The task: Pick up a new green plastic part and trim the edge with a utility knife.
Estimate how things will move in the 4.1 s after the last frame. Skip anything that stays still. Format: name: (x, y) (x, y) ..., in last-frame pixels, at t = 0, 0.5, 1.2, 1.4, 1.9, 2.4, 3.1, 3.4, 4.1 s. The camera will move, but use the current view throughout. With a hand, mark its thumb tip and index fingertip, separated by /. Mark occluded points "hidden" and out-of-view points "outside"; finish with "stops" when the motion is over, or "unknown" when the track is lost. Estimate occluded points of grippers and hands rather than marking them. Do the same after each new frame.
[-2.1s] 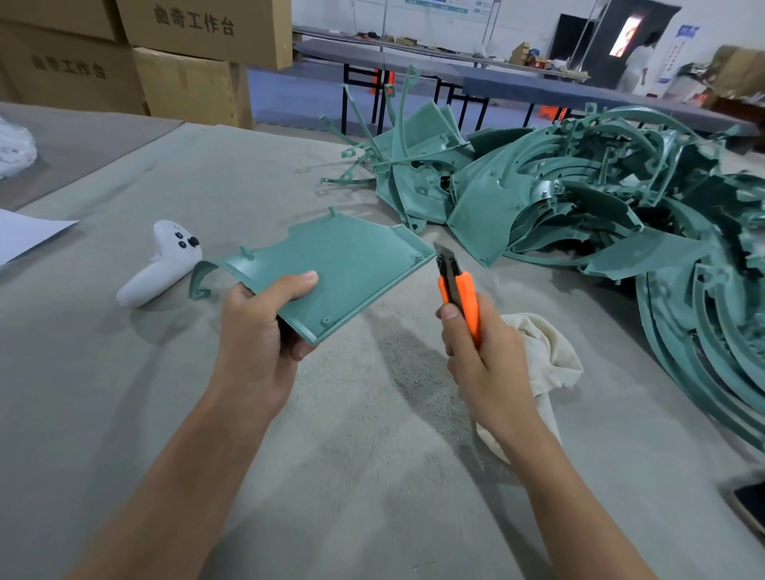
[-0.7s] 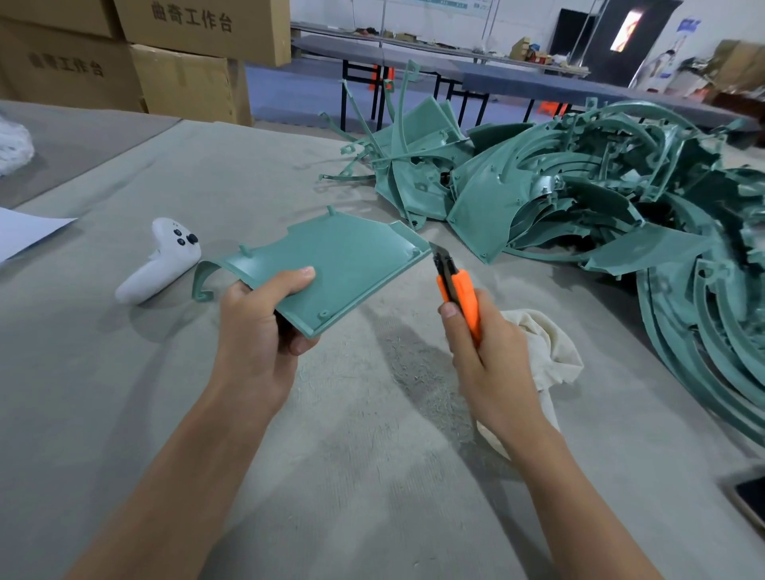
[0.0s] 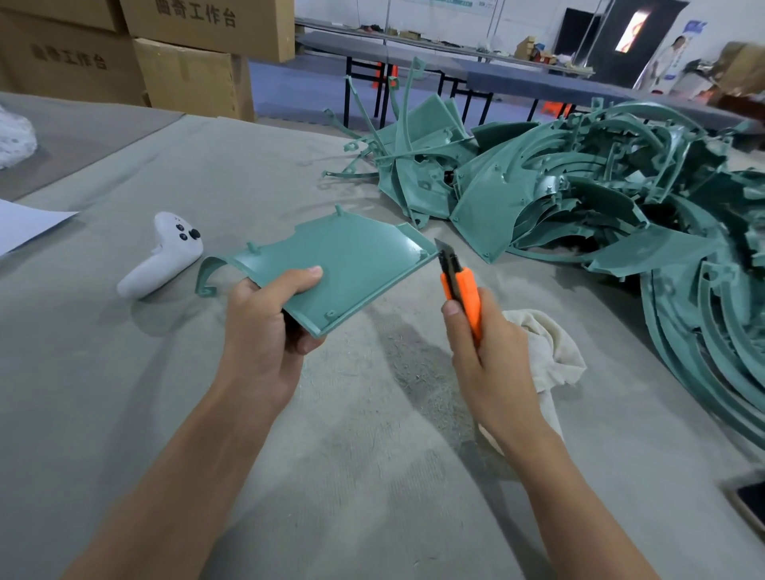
curved green plastic panel: (336, 262) (329, 258) (322, 255) (331, 257) (321, 254) (316, 257) (312, 253) (328, 259) (313, 258)
orange utility knife: (463, 294) (428, 309) (386, 337) (436, 300) (412, 315) (390, 335) (382, 341) (442, 295) (379, 344)
right hand: (447, 299)/(451, 325) (412, 318)/(421, 337) (372, 351)/(383, 355) (416, 307)/(426, 330) (394, 325)/(405, 342) (375, 344)/(388, 354) (368, 354)/(380, 369) (425, 303)/(431, 328) (365, 357)/(373, 357)

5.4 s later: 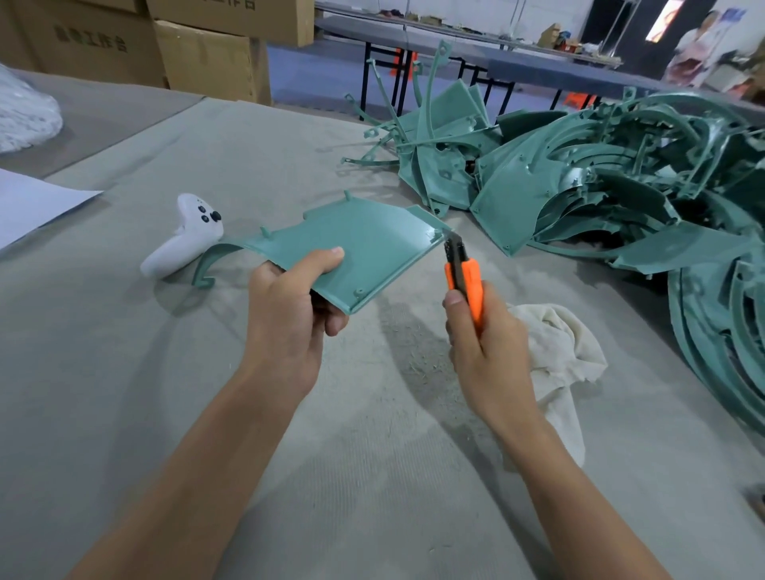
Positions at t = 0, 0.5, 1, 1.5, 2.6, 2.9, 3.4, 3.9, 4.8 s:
curved green plastic panel: (350, 244) (346, 240) (367, 223) (476, 251) (400, 241) (396, 242) (393, 238) (390, 232) (397, 240)
orange utility knife: (465, 283) (395, 342) (465, 316) (573, 313) (463, 273) (448, 283) (463, 277) (424, 303) (441, 295)
left hand: (342, 253)/(336, 260) (337, 249)/(331, 261) (376, 238)/(407, 285) (436, 286)/(464, 312) (350, 274)/(352, 284) (350, 273)/(348, 280) (348, 269)/(330, 273) (350, 268)/(335, 269) (352, 271)/(346, 278)
right hand: (448, 289)/(449, 318) (380, 354)/(383, 349) (413, 327)/(420, 331) (527, 274)/(520, 315) (451, 287)/(446, 279) (436, 296)/(434, 288) (451, 288)/(449, 290) (414, 318)/(410, 290) (429, 306)/(423, 288)

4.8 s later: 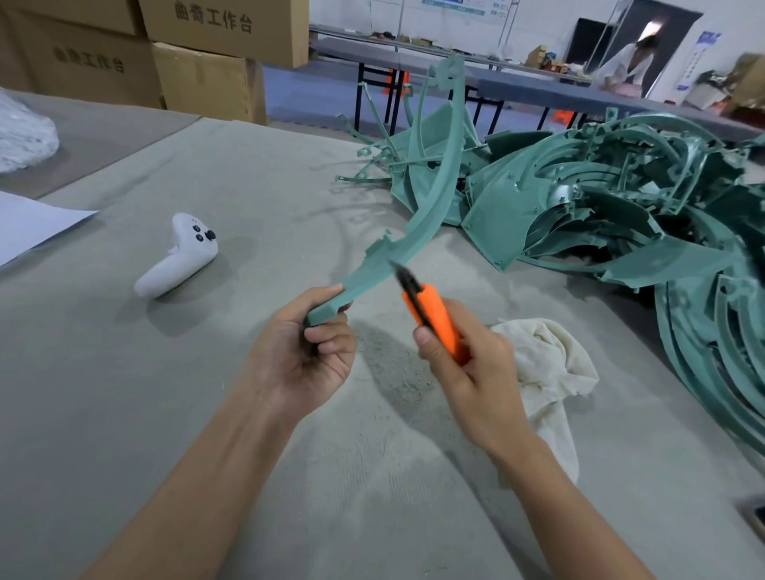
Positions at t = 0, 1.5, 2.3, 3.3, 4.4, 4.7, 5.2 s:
curved green plastic panel: (387, 259) (395, 262) (403, 261) (397, 261) (411, 270) (413, 278) (417, 275)
orange utility knife: (432, 313) (438, 311) (466, 298) (460, 302) (513, 287) (519, 282) (507, 285)
left hand: (344, 291)/(338, 297) (350, 301)/(342, 303) (351, 298)/(347, 308) (351, 296)/(352, 307) (361, 299)/(340, 304) (367, 301)/(344, 304) (368, 302)/(345, 303)
right hand: (419, 324)/(414, 307) (427, 317)/(423, 295) (450, 308)/(451, 315) (450, 306)/(452, 276) (493, 288)/(486, 274) (505, 270)/(496, 283) (490, 278)/(490, 294)

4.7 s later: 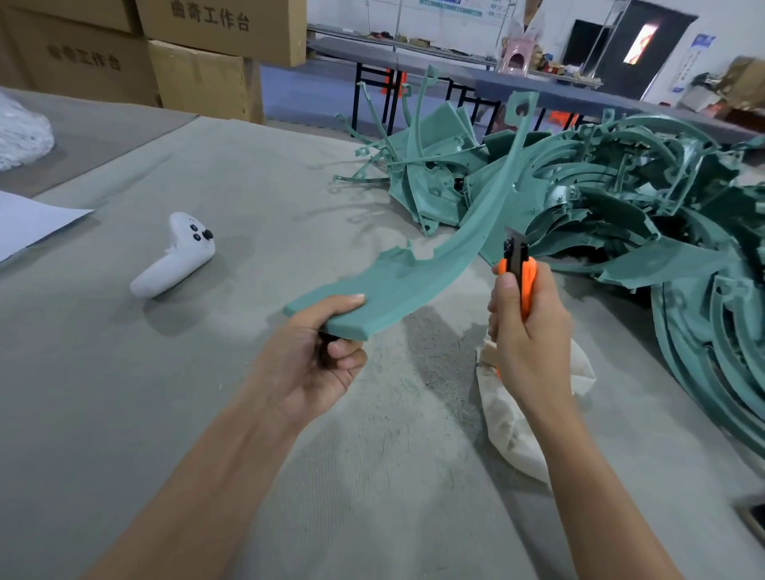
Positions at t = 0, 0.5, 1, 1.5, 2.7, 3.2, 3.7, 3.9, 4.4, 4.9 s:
curved green plastic panel: (412, 277) (416, 274) (404, 267) (415, 273) (380, 260) (389, 263) (379, 260) (385, 264) (382, 263) (388, 265)
orange utility knife: (518, 281) (506, 285) (454, 304) (486, 293) (419, 320) (440, 310) (399, 331) (418, 322) (399, 331) (392, 339)
left hand: (366, 300)/(342, 303) (367, 302)/(344, 302) (359, 295)/(343, 299) (365, 302)/(346, 307) (353, 290)/(340, 294) (362, 293)/(352, 298) (356, 293)/(344, 301) (362, 294)/(353, 298) (359, 295)/(353, 301) (362, 296)/(363, 305)
right hand: (504, 270)/(495, 283) (489, 277)/(488, 293) (436, 302)/(436, 303) (466, 289)/(468, 304) (400, 315)/(401, 311) (420, 305)/(426, 317) (382, 329)/(383, 314) (398, 317)/(402, 314) (382, 330)/(382, 316) (374, 335)/(373, 319)

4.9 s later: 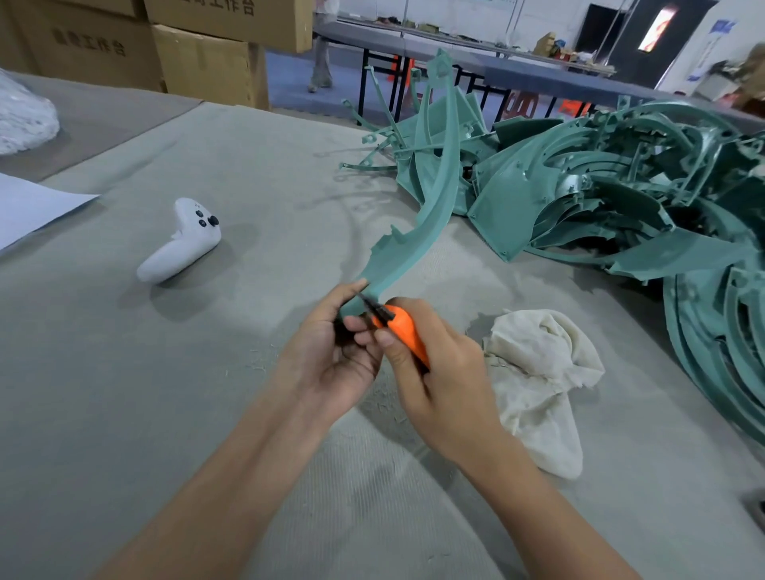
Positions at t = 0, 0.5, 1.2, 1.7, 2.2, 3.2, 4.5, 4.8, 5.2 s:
curved green plastic panel: (397, 252) (406, 254) (400, 257) (401, 255) (403, 255) (496, 258) (393, 249) (389, 254) (391, 255)
orange utility knife: (400, 328) (457, 294) (417, 323) (421, 324) (455, 297) (567, 306) (474, 253) (450, 267) (456, 272)
left hand: (369, 284)/(371, 293) (373, 288)/(367, 292) (371, 289)/(359, 296) (372, 288)/(360, 295) (376, 287)/(369, 293) (374, 248)/(352, 331) (362, 279)/(340, 311) (364, 282)/(350, 314) (368, 282)/(354, 317)
right hand: (382, 324)/(381, 308) (438, 288)/(444, 302) (401, 315)/(399, 306) (406, 315)/(403, 311) (443, 289)/(440, 290) (539, 252)/(549, 287) (460, 252)/(456, 258) (434, 265)/(434, 262) (439, 270)/(436, 258)

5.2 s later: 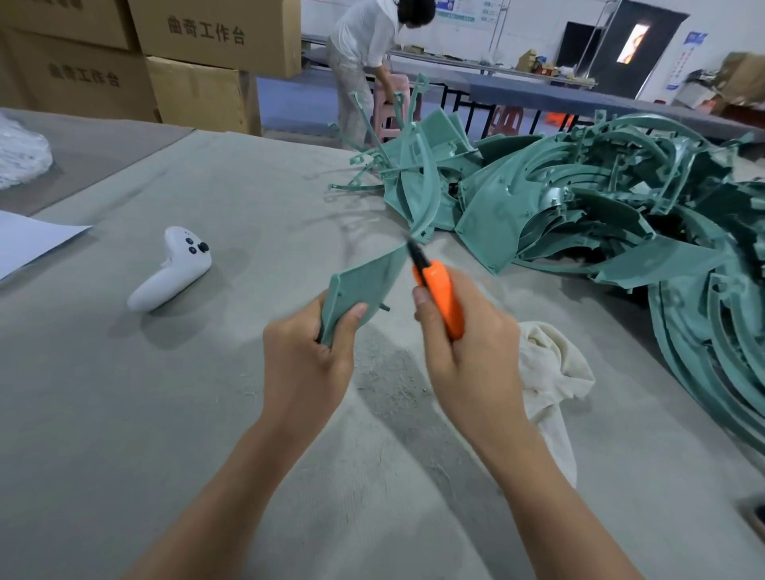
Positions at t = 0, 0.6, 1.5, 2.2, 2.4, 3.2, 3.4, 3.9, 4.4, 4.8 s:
curved green plastic panel: (374, 276) (371, 272) (383, 277) (401, 274) (392, 270) (394, 272) (386, 273) (392, 271) (403, 271) (392, 267)
orange utility knife: (438, 291) (410, 307) (452, 289) (477, 287) (462, 299) (469, 296) (439, 311) (462, 299) (497, 283) (455, 302)
left hand: (353, 303)/(339, 338) (349, 303)/(330, 336) (359, 305)/(345, 326) (361, 311)/(353, 330) (355, 309)/(347, 329) (359, 308)/(350, 329) (356, 306)/(348, 329) (356, 306)/(351, 327) (348, 321)/(361, 301) (347, 309)/(350, 313)
right hand: (420, 289)/(418, 277) (396, 309)/(395, 285) (433, 290)/(430, 298) (457, 288)/(459, 303) (446, 296)/(443, 292) (453, 291)/(452, 277) (427, 304)/(426, 284) (447, 293)/(446, 281) (477, 275)/(472, 291) (442, 296)/(437, 301)

